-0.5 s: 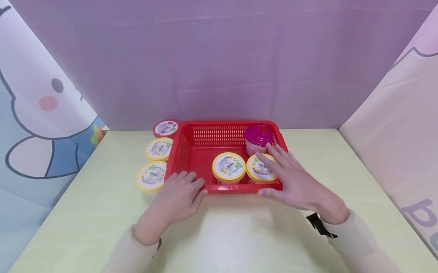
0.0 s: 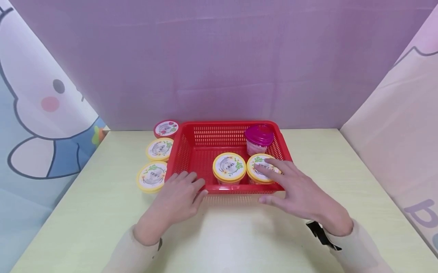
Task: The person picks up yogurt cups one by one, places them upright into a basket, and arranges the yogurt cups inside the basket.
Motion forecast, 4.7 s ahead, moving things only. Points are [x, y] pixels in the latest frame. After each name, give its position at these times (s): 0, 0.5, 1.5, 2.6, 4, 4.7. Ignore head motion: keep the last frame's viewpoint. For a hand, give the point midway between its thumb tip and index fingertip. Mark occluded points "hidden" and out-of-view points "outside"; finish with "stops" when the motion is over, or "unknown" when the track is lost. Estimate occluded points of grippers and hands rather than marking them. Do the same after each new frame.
left hand: [204, 194] [204, 193] [203, 194] [191, 180] [158, 172] [157, 174]

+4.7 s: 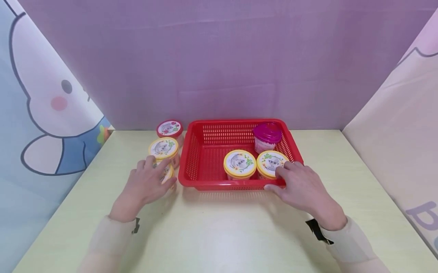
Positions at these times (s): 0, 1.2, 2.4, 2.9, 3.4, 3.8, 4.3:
yogurt cup with yellow lid: [159, 175] [160, 175] [157, 161] [158, 150] [165, 139] [172, 136] hidden
left hand: [170, 171] [170, 170] [169, 154] [168, 143] [175, 132] [181, 126] unknown

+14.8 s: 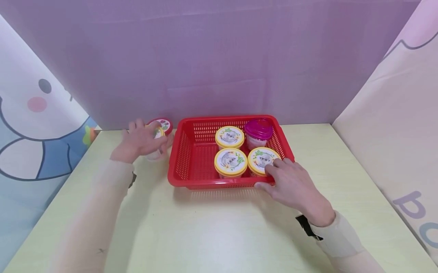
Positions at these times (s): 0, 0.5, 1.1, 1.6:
yogurt cup with yellow lid: [153, 142] [154, 136] [159, 128] hidden
left hand: [163, 132] [163, 126] [167, 118] unknown

